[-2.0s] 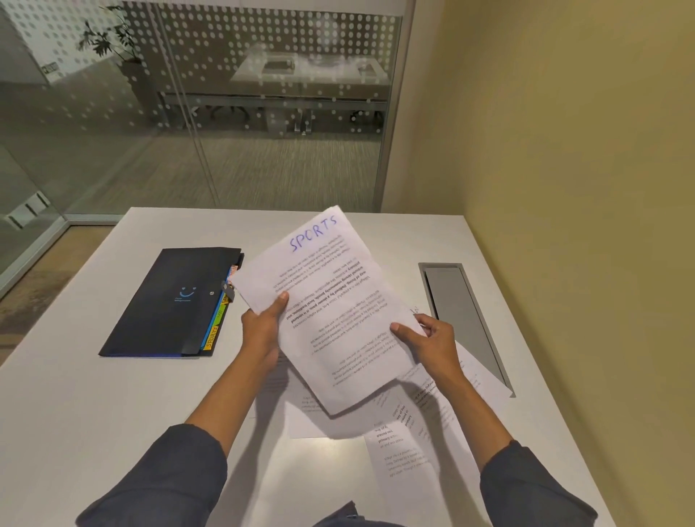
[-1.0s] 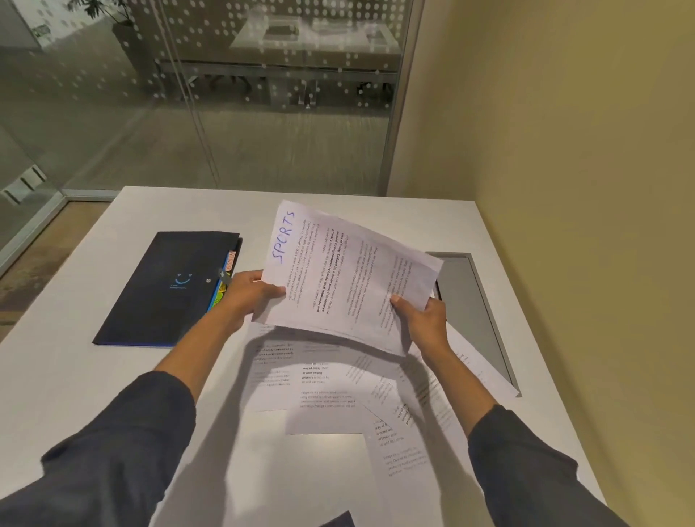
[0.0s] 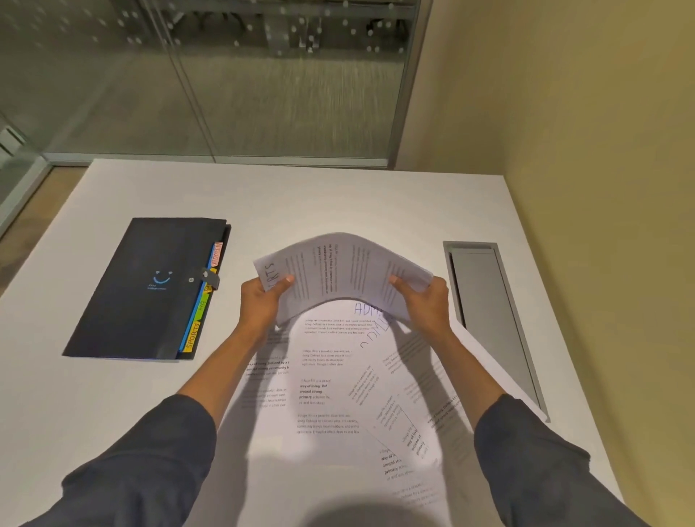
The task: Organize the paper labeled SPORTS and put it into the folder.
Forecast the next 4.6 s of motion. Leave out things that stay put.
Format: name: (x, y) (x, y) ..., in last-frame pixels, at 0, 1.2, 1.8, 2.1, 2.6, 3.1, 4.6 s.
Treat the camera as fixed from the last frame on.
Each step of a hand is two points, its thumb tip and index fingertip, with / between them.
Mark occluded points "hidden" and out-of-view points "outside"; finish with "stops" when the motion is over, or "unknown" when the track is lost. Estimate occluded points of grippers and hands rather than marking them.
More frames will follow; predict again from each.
stack of papers labeled SPORTS: (342, 272) (391, 278) (386, 328) (379, 343) (380, 340) (383, 350) (366, 394)
left hand: (290, 277)/(288, 271) (280, 207)/(291, 221) (261, 166)/(295, 138) (251, 169)/(290, 154) (289, 216)/(329, 218) (335, 323)/(346, 306) (324, 358)/(332, 348)
right hand: (392, 278)/(403, 272) (449, 235)/(436, 243) (449, 293)/(434, 283) (442, 306)/(430, 294) (446, 312)/(436, 296) (464, 292)/(487, 262) (469, 300)/(454, 275)

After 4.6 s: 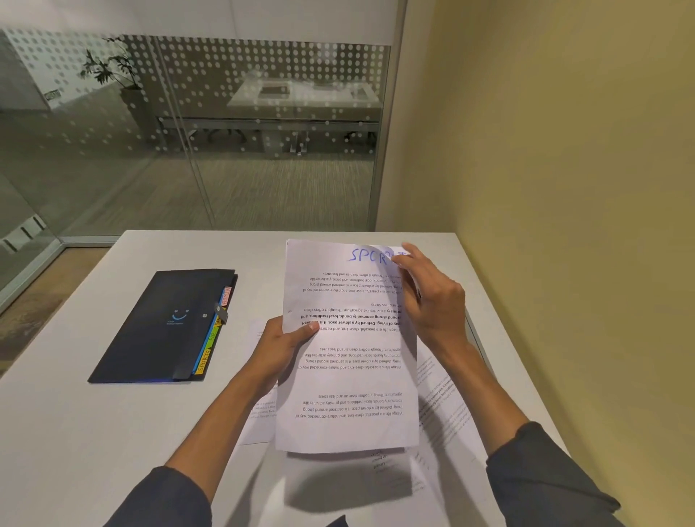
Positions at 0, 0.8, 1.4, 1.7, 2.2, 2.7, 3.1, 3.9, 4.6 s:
right hand: (405, 272)/(396, 259) (402, 265)/(400, 264) (375, 282)/(381, 271) (362, 290)/(397, 245) (384, 272)/(398, 253) (384, 279)/(377, 262) (357, 294)/(396, 240) (378, 279)/(371, 269) (374, 274)/(390, 261)

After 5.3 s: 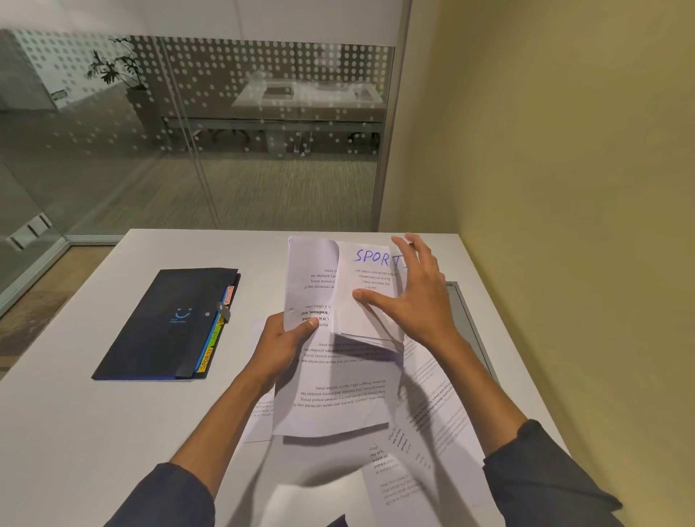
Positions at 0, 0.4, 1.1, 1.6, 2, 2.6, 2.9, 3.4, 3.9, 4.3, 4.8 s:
stack of papers labeled SPORTS: (342, 337) (341, 337) (340, 332) (333, 341) (333, 348) (308, 341) (300, 339) (299, 316) (263, 324) (287, 319) (289, 319)
left hand: (316, 317)/(323, 312) (314, 316)/(322, 311) (308, 317)/(315, 309) (305, 350)/(306, 337) (301, 342)/(304, 337) (240, 249)/(263, 241) (244, 248)/(255, 245) (253, 338)/(263, 327) (230, 347)/(234, 343) (206, 326)/(186, 316) (211, 343)/(183, 314)
right hand: (355, 290)/(390, 241) (365, 282)/(387, 266) (373, 326)/(373, 314) (361, 353)/(363, 345) (369, 347)/(366, 346) (349, 339)/(344, 334) (339, 338)/(335, 333) (327, 324)/(327, 319) (289, 341)/(290, 334) (310, 330)/(311, 324) (312, 331)/(314, 326)

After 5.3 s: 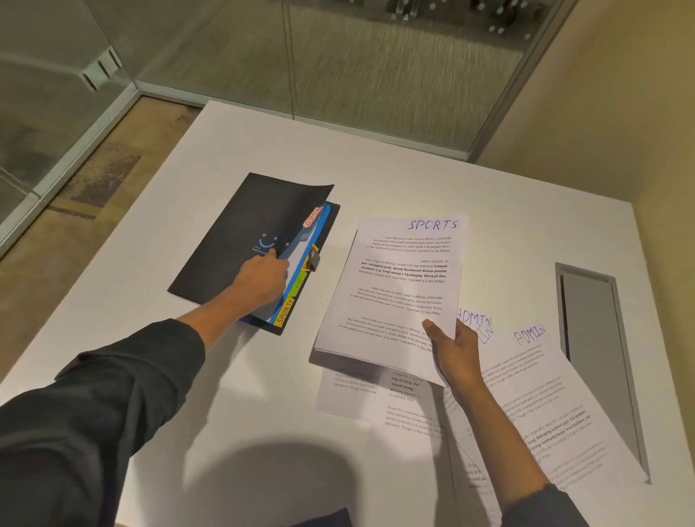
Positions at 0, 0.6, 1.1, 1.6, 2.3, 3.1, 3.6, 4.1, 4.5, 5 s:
stack of papers labeled SPORTS: (395, 293) (390, 297) (388, 297) (389, 293) (353, 280) (351, 266) (349, 271) (347, 270) (341, 262) (325, 270)
black expanding folder with smiley face: (255, 247) (255, 249) (256, 249) (255, 251) (259, 252) (264, 260) (264, 261) (276, 264) (291, 263) (306, 257)
left hand: (285, 270)/(282, 262) (290, 299)/(287, 258) (282, 287)/(285, 251) (278, 304)/(285, 254) (275, 289)/(282, 261) (280, 296)/(298, 280) (280, 299)/(289, 285) (294, 305)/(297, 290) (308, 300)/(311, 280) (315, 302)/(327, 262)
right hand: (427, 322)/(427, 308) (424, 325)/(422, 313) (422, 325)/(421, 312) (423, 322)/(421, 309) (388, 302)/(385, 297) (391, 285)/(388, 279) (388, 289)/(385, 285) (369, 284)/(369, 277) (330, 278)/(338, 270) (318, 277)/(326, 274)

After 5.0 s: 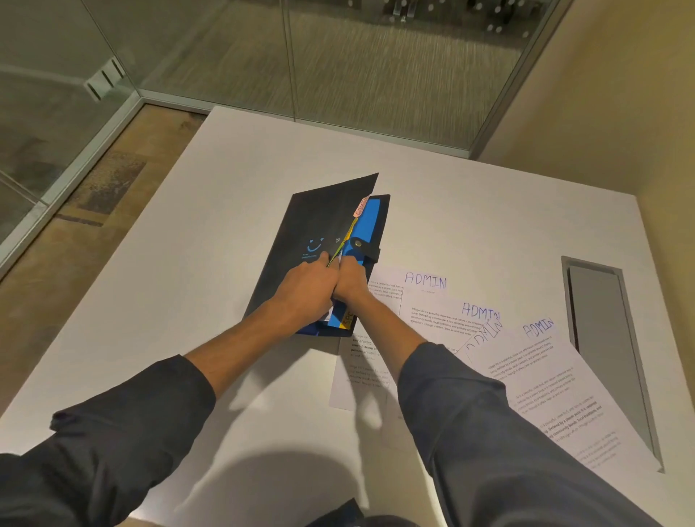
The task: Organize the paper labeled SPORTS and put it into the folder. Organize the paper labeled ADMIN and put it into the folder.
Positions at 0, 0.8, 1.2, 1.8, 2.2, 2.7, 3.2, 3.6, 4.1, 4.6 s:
black expanding folder with smiley face: (316, 255) (313, 256) (297, 253) (280, 238) stops
printed sheet labeled ADMIN: (565, 412) (565, 412) (565, 412) (565, 412) (565, 412) (565, 412) (550, 420) (555, 395) (473, 350) (418, 358)
printed sheet labeled ADMIN: (479, 352) (479, 352) (479, 352) (479, 352) (479, 352) (479, 352) (479, 352) (479, 352) (479, 352) outside
left hand: (327, 299)/(337, 260) (336, 289)/(336, 255) (328, 292)/(330, 261) (371, 337)/(368, 304) (454, 425)/(445, 384) (465, 422)/(446, 370) (461, 420)/(437, 371) (490, 386)/(464, 377) (437, 372)/(438, 351) (386, 376)/(393, 366)
right hand: (329, 275)/(336, 272) (362, 290)/(364, 277) (373, 299)/(367, 291) (409, 377)/(426, 354) (525, 417)/(528, 404) (574, 436)/(607, 408) (603, 444)/(610, 427) (616, 427)/(605, 411) (556, 403)/(558, 395) (543, 414)/(564, 417)

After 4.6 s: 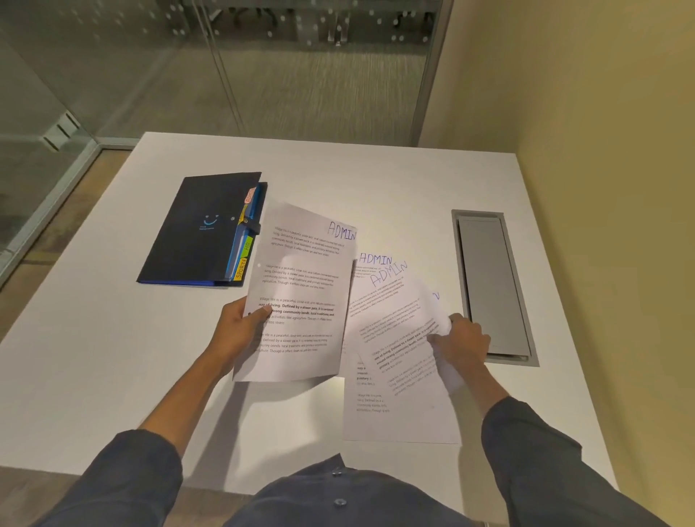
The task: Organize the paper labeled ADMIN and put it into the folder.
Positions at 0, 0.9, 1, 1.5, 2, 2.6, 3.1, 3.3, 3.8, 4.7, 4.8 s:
printed sheet labeled ADMIN: (300, 292) (299, 294) (291, 287) (348, 286) (356, 274) (356, 291) (352, 296) (351, 293) (341, 291) (301, 305) (294, 303)
printed sheet labeled ADMIN: (401, 331) (388, 287) (372, 288) (354, 280) (356, 277) (357, 290) (352, 295) (351, 291) (342, 289) (300, 303) (292, 301)
printed sheet labeled ADMIN: (396, 399) (396, 399) (396, 399) (396, 399) (396, 399) (396, 399) (396, 399) (396, 399) (396, 399) (397, 360) (406, 344)
left hand: (268, 307)/(275, 299) (283, 301)/(286, 284) (291, 299)/(293, 282) (296, 276)/(314, 275) (314, 279)/(320, 270) (324, 271)/(325, 261) (321, 282)/(322, 275) (317, 271)/(318, 263) (310, 305)/(310, 288) (266, 321)/(269, 311) (259, 320)/(263, 310)
right hand: (429, 333)/(446, 332) (446, 293)/(446, 282) (429, 296)/(428, 285) (395, 294)/(399, 280) (390, 266)/(388, 262) (387, 274)/(390, 262) (389, 293)/(387, 287) (393, 282)/(391, 275) (422, 303)/(421, 316) (432, 356)/(433, 352) (441, 343)/(438, 338)

